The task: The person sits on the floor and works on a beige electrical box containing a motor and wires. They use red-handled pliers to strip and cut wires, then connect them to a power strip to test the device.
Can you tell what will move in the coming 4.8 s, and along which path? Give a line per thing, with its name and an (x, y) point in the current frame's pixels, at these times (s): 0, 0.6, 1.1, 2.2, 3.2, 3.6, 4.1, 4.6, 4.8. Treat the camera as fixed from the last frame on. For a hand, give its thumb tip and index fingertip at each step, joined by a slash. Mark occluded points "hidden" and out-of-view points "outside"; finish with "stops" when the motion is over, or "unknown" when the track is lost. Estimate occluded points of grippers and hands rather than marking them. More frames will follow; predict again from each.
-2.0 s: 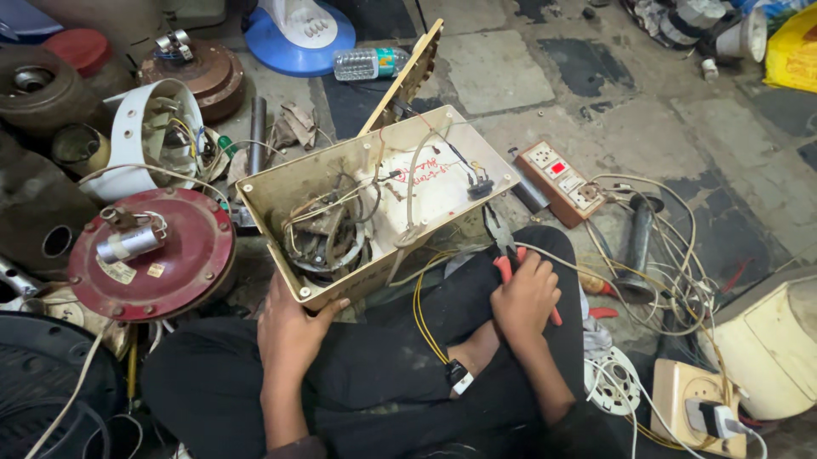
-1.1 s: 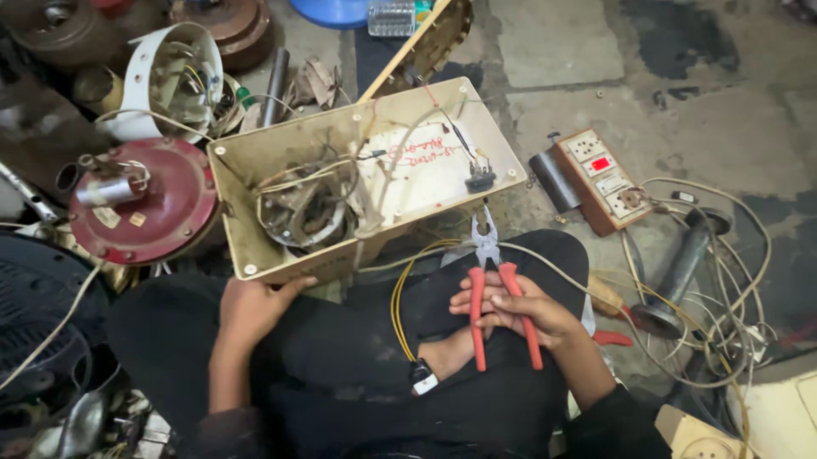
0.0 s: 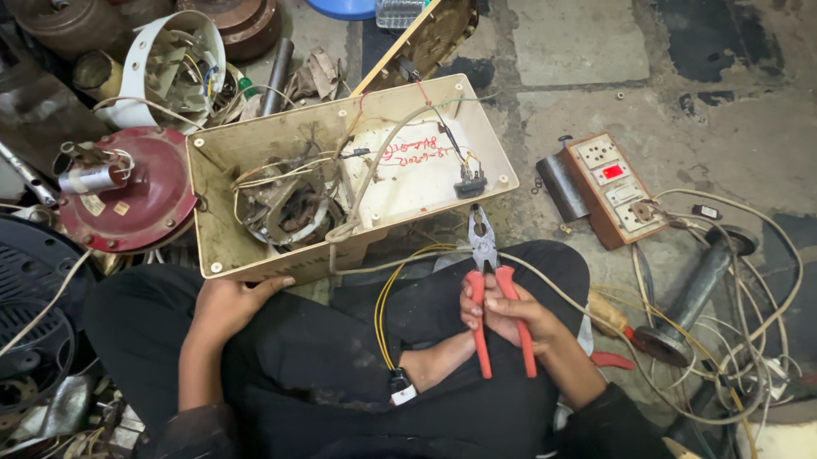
red-handled pliers: (489, 278) (476, 282) (473, 287) (465, 293) (466, 293) (469, 291) (465, 297) (523, 250) (527, 186)
left hand: (287, 282)/(277, 269) (284, 278)/(275, 266) (289, 275)/(273, 266) (281, 281)/(247, 241) (283, 282)/(249, 245) (282, 283)/(250, 246) (285, 278)/(261, 255) (288, 270)/(274, 259) (289, 272)/(278, 261)
right hand: (488, 305)/(466, 290) (458, 302)/(462, 289) (462, 300)/(466, 287) (465, 301)/(465, 282) (464, 301)/(467, 289) (466, 302)/(468, 287) (459, 302)/(460, 288) (507, 244)/(508, 241) (514, 189)/(515, 198)

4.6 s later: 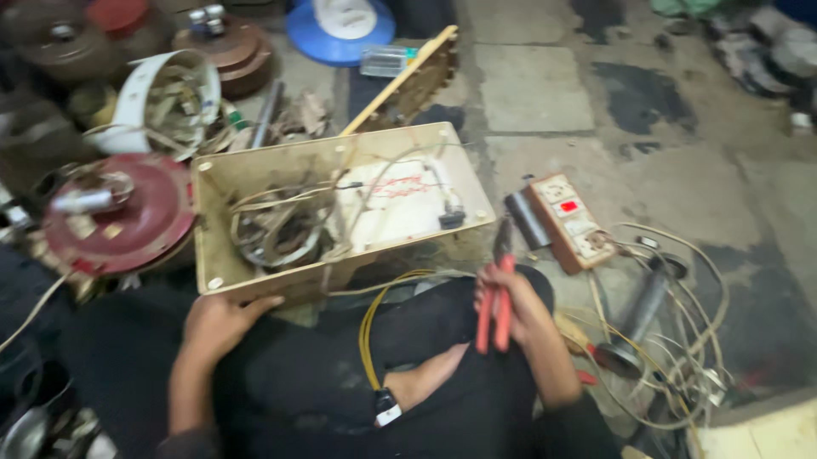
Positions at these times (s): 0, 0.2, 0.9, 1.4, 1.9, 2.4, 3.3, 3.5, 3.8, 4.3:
beige electrical box with motor: (338, 210) (336, 213) (334, 213) (328, 220) (348, 201) (321, 185) stops
red-handled pliers: (500, 274) (499, 220) (489, 229) (489, 229) (489, 229) (489, 229) (489, 229) (489, 229) hidden hidden
off-white power cord: (696, 249) (696, 249) (713, 239) (706, 308) (656, 225) stops
left hand: (275, 302)/(260, 292) (276, 304)/(265, 294) (284, 305)/(281, 289) (281, 305)/(268, 293) (283, 293)/(266, 287) (236, 294)/(216, 268) (162, 296)/(148, 276) (194, 310)/(183, 291) (420, 325)/(420, 315) (456, 304)/(459, 297)
right hand: (485, 273)/(485, 271) (487, 225)/(488, 233) (655, 247)/(657, 238) (687, 286)/(700, 287) (491, 141)/(487, 135) (474, 140)/(469, 129) (436, 170)/(427, 168) (444, 164)/(433, 155) (450, 178)/(445, 175) (452, 180)/(447, 175)

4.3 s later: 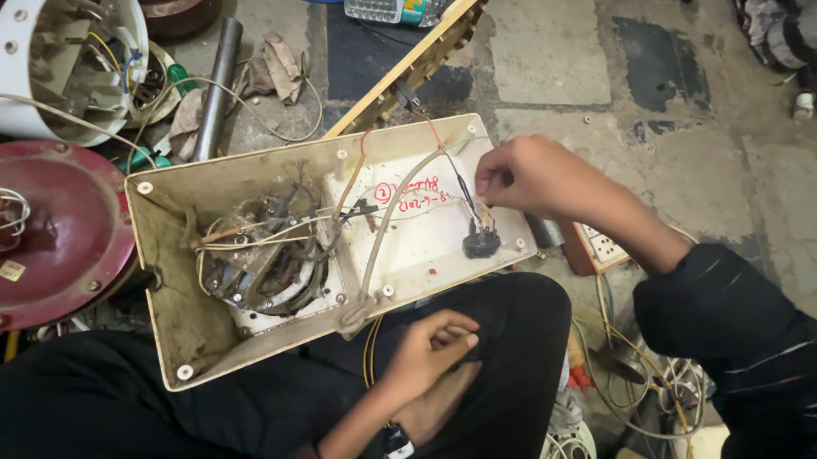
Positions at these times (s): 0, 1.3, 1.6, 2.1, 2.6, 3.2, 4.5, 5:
left hand: (476, 342)/(478, 330) (462, 335)/(462, 322) (462, 333)/(462, 319) (504, 392)/(504, 367) (486, 323)/(488, 298) (480, 313)/(482, 291) (479, 307)/(481, 296) (480, 299)/(485, 295)
right hand: (489, 198)/(482, 188) (483, 180)/(472, 170) (486, 195)/(474, 175) (485, 201)/(471, 186) (490, 213)/(463, 183) (491, 215)/(462, 186) (490, 234)/(472, 204) (490, 240)/(464, 217)

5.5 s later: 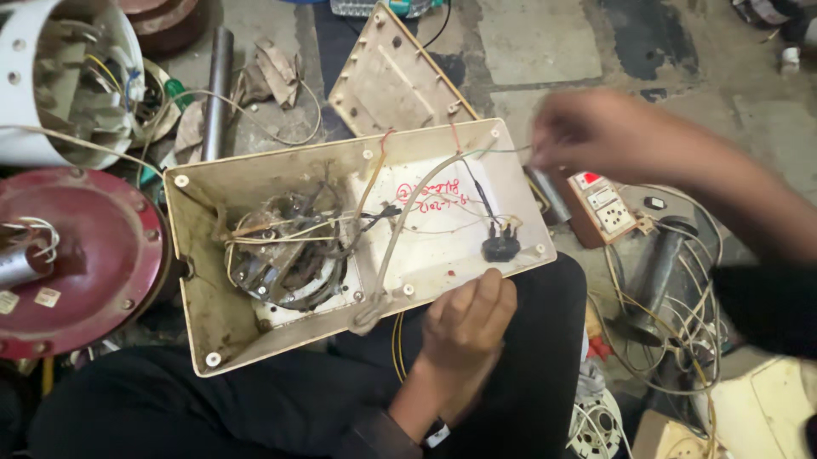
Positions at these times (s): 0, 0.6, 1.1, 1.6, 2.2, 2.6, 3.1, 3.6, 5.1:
beige electrical box with motor: (357, 240) (367, 230) (374, 240) stops
red-handled pliers: hidden (536, 212) (536, 212) (536, 212) (536, 212) (536, 212) (536, 212) (536, 212) (517, 196)
off-white power cord: (705, 214) (771, 288) (779, 251) (767, 241) (810, 249) (805, 238) (808, 236) (791, 233) (762, 265)
left hand: (497, 294)/(506, 280) (504, 268)/(514, 259) (519, 393)/(529, 375) (420, 393)/(419, 382) (398, 374)/(393, 365) (401, 374)/(397, 366) (404, 374)/(401, 366) (407, 377)/(402, 368) (395, 386)/(393, 379)
right hand: (547, 166)/(545, 150) (716, 294)/(718, 294) (730, 256)/(729, 261) (729, 245)/(721, 244) (724, 248)/(719, 242) (735, 239)/(727, 234) (733, 242)/(725, 236) (734, 246)/(722, 235) (483, 229)/(515, 215)

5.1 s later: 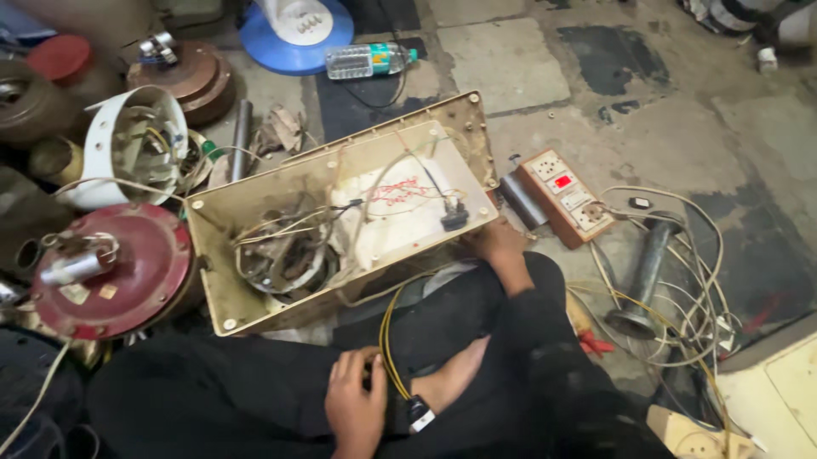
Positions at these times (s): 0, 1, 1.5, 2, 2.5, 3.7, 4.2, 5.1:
red-handled pliers: (492, 204) (504, 304) (489, 299) (486, 297) (487, 295) (468, 315) stops
left hand: (378, 358)/(376, 353) (451, 286)/(448, 268) (430, 263)/(442, 250) (426, 261)/(434, 250) (419, 252)/(435, 256) (413, 252)/(426, 250) stops
right hand: (466, 236)/(494, 221) (504, 339)/(487, 305) (499, 325)/(509, 289) (490, 319)/(504, 297) (485, 318)/(498, 299) (464, 335)/(456, 320) (466, 333)/(457, 318) (492, 332)/(466, 329)

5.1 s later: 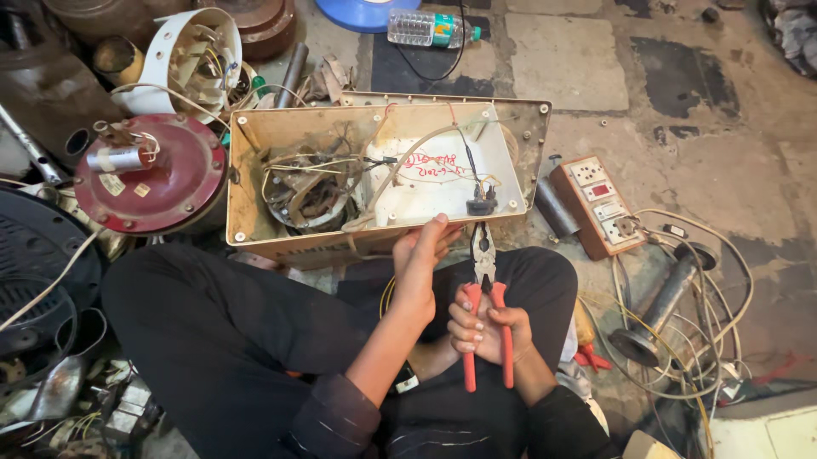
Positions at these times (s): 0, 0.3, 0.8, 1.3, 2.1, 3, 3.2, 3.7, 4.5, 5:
left hand: (439, 220)/(453, 221) (439, 219)/(453, 219) (438, 219)/(453, 219) (440, 221)/(453, 220) (439, 223)/(452, 222) (437, 324)/(435, 312) stops
right hand: (498, 313)/(472, 306) (497, 313)/(472, 306) (495, 314)/(470, 305) (460, 310)/(462, 296) (463, 312)/(462, 296) (468, 315)/(466, 300) (467, 314)/(467, 300) (467, 318)/(466, 303) (460, 309)/(470, 301) (460, 309)/(471, 301)

